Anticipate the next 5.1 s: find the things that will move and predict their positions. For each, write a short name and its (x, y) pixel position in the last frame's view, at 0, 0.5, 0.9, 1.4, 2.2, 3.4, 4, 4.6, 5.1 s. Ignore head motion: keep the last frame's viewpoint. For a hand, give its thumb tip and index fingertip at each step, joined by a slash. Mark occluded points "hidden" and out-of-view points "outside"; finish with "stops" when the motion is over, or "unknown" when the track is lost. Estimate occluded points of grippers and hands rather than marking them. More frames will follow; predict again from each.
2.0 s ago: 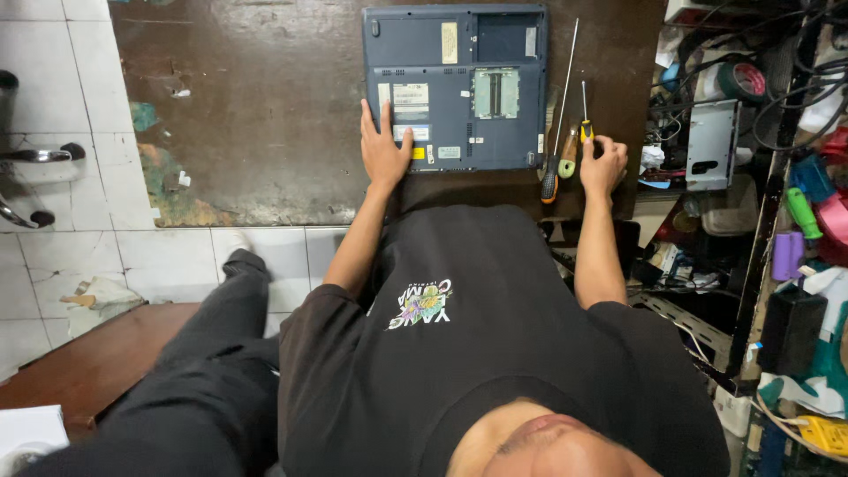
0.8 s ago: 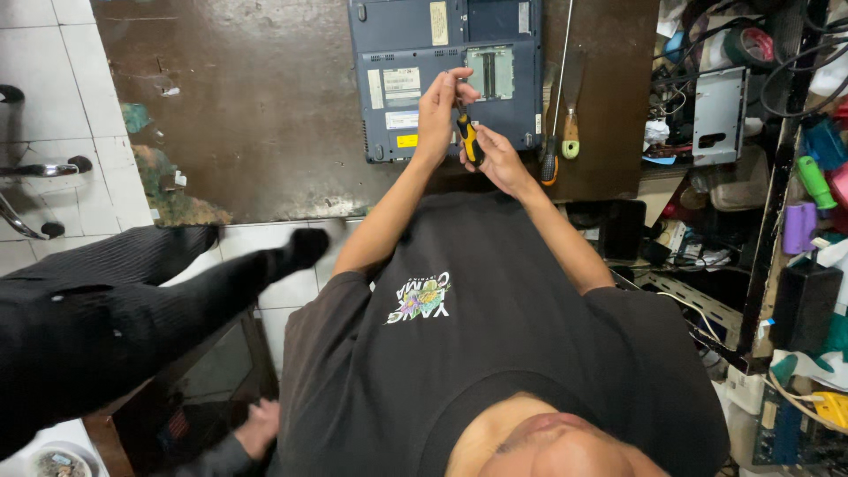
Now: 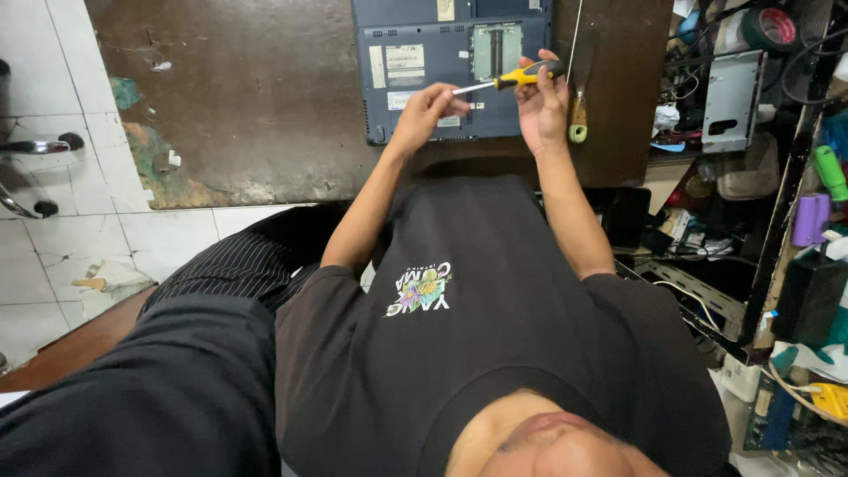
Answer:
yellow and black screwdriver: (511, 80) (496, 75) (496, 74) (576, 62) (563, 97) (556, 110) (510, 89) stops
left hand: (450, 92)/(461, 94) (503, 148)/(497, 151) (493, 144)/(493, 147) (445, 98)/(450, 84) (453, 107)/(458, 90) (451, 108)/(457, 91) (479, 109)/(482, 97) stops
right hand: (543, 68)/(543, 53) (518, 34)/(496, 14) (513, 37)/(497, 15) (589, 38)/(600, 25) (566, 91)/(579, 69) (543, 112)/(567, 96) (505, 94)/(523, 71) (500, 101)/(515, 80) (496, 100)/(514, 82)

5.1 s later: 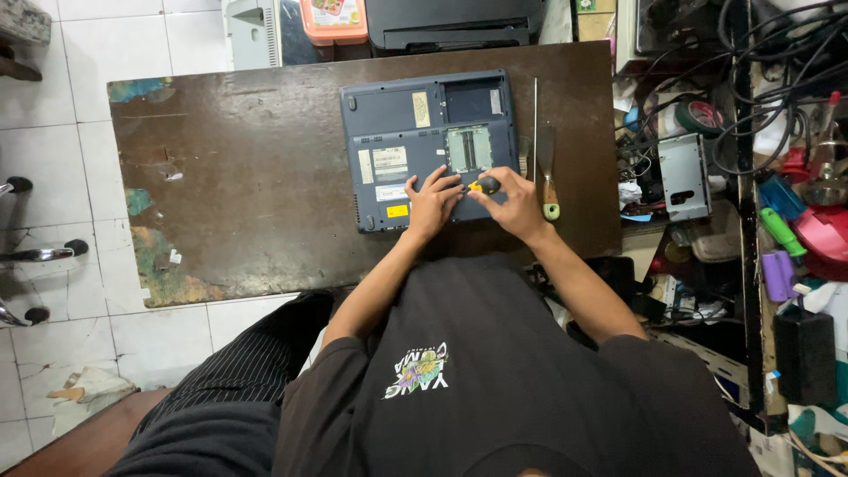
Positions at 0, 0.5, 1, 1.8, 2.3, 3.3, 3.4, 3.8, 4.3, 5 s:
yellow and black screwdriver: (480, 187) (479, 179) (482, 167) (482, 175) (474, 183) (469, 178) stops
left hand: (461, 195)/(463, 189) (461, 204)/(457, 180) (459, 202)/(451, 182) (459, 205)/(452, 185) (460, 205)/(453, 187) (470, 187)/(471, 172) (475, 190)/(471, 172) (473, 192)/(479, 184) (470, 183)/(455, 175) (473, 188)/(475, 167)
right hand: (471, 192)/(484, 177) (470, 186)/(478, 169) (487, 169)/(487, 150) (486, 182)/(487, 166) (476, 187)/(481, 177) (454, 189)/(466, 166) (462, 178)/(478, 167) (470, 184)/(466, 173) (460, 181)/(478, 163) (460, 185)/(466, 166)

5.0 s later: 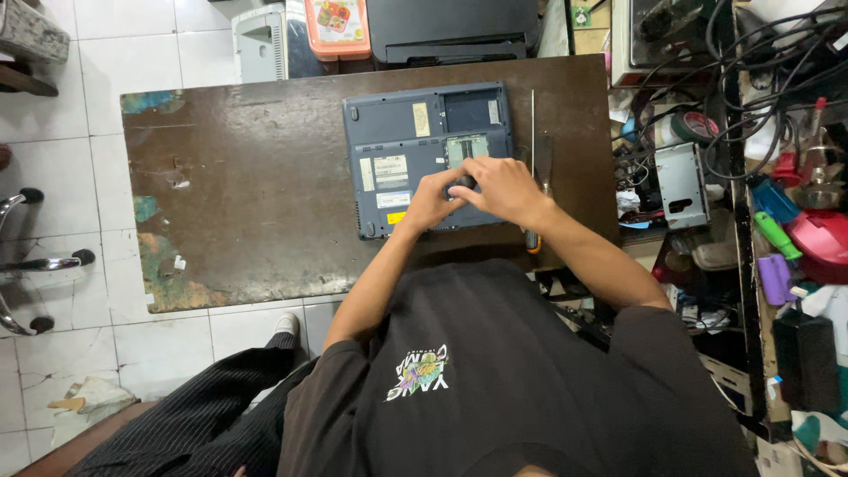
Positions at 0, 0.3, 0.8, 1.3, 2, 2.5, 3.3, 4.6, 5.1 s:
yellow and black screwdriver: (465, 184) (462, 189) (462, 186) (462, 189) (462, 190) (464, 185) (464, 185) (520, 167) (497, 182)
left hand: (472, 196)/(474, 176) (464, 198)/(476, 173) (466, 196)/(476, 173) (462, 193)/(474, 173) (468, 202)/(477, 173) (464, 199)/(475, 174) (465, 196)/(469, 180) (459, 194)/(458, 191) (460, 173)/(461, 154)
right hand: (459, 191)/(465, 174) (470, 195)/(459, 188) (465, 191)/(464, 180) (465, 191)/(467, 186) (467, 197)/(467, 183) (465, 186)/(469, 179) (473, 190)/(460, 188) (540, 154)/(548, 152) (513, 171)/(519, 169)

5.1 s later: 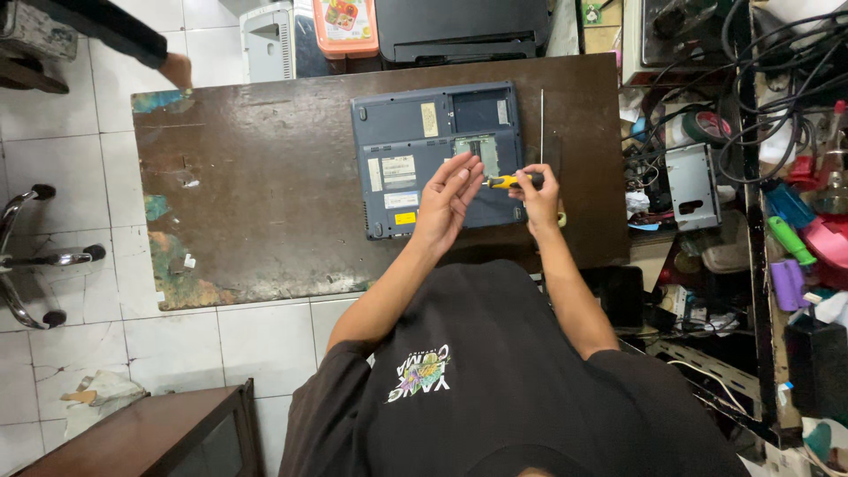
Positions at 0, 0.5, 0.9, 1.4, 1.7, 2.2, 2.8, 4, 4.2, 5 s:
yellow and black screwdriver: (504, 182) (501, 186) (493, 186) (491, 187) (491, 187) (477, 198) (396, 175) (494, 183) (476, 178) (444, 183)
left hand: (466, 174)/(467, 155) (423, 168)/(465, 141) (432, 174)/(429, 154) (429, 186)/(422, 187) (426, 187)/(421, 185) (451, 200)/(441, 183) (394, 181)/(404, 188) (498, 188)/(497, 188) (480, 185)/(480, 187) (442, 198)/(450, 164)
right hand: (520, 171)/(526, 169) (511, 175)/(518, 174) (509, 175)/(516, 174) (508, 175)/(514, 173) (507, 175)/(514, 173) (485, 182)/(499, 175) (421, 191)/(419, 181) (568, 188)/(568, 184) (562, 180)/(563, 173) (445, 172)/(452, 158)

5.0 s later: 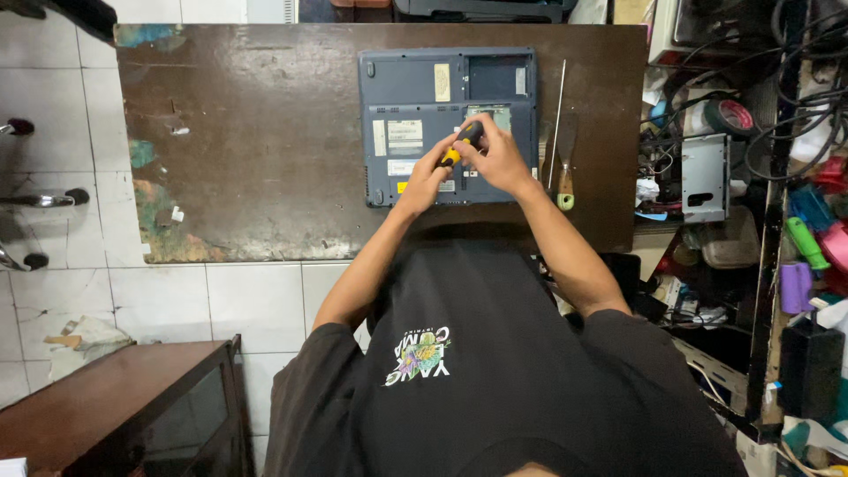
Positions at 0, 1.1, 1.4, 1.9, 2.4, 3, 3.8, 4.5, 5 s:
yellow and black screwdriver: (452, 155) (437, 172) (433, 179) (435, 181) (430, 183) (428, 189) (426, 183) stops
left hand: (448, 171)/(460, 134) (421, 198)/(425, 189) (425, 205)/(424, 195) (422, 206)/(423, 198) (421, 202)/(422, 195) (427, 197)/(423, 194) (425, 199)/(433, 182) (428, 200)/(435, 192) (431, 201)/(425, 181)
right hand: (455, 143)/(463, 128) (434, 179)/(436, 160) (431, 188)/(430, 168) (434, 191)/(432, 172) (426, 195)/(422, 174) (436, 198)/(429, 194) (434, 195)/(429, 192) (419, 192)/(420, 171) (420, 190)/(431, 176)

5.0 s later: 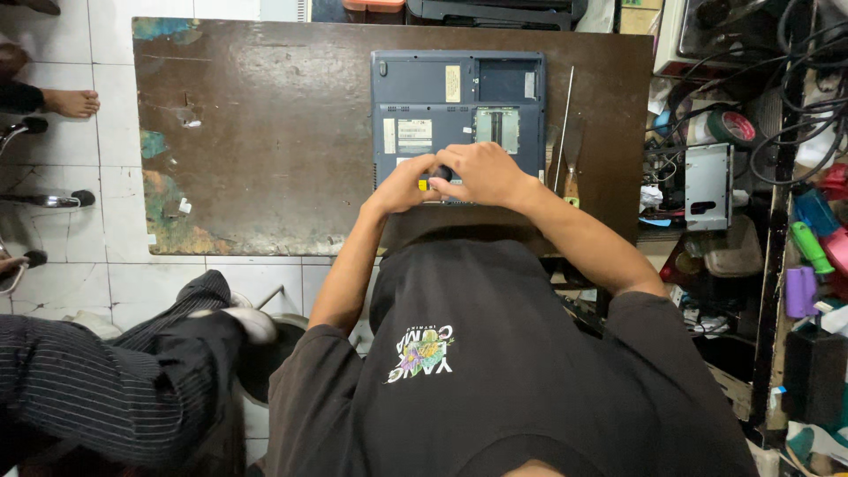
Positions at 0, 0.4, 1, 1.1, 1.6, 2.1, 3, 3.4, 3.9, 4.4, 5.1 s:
left hand: (441, 198)/(436, 178) (422, 198)/(428, 184) (427, 198)/(428, 186) (428, 198)/(428, 187) (429, 199)/(429, 188) (432, 198)/(432, 186) (444, 188)/(452, 170) (435, 188)/(449, 171) (446, 195)/(449, 178) (446, 190)/(450, 171) (442, 197)/(450, 173)
right hand: (434, 184)/(445, 171) (424, 188)/(432, 159) (433, 179)/(453, 169) (436, 177)/(446, 165) (441, 190)/(440, 162) (429, 185)/(428, 175) (433, 182)/(430, 162) (443, 176)/(437, 157) (440, 185)/(441, 161) (440, 184)/(450, 164) (450, 182)/(438, 173)

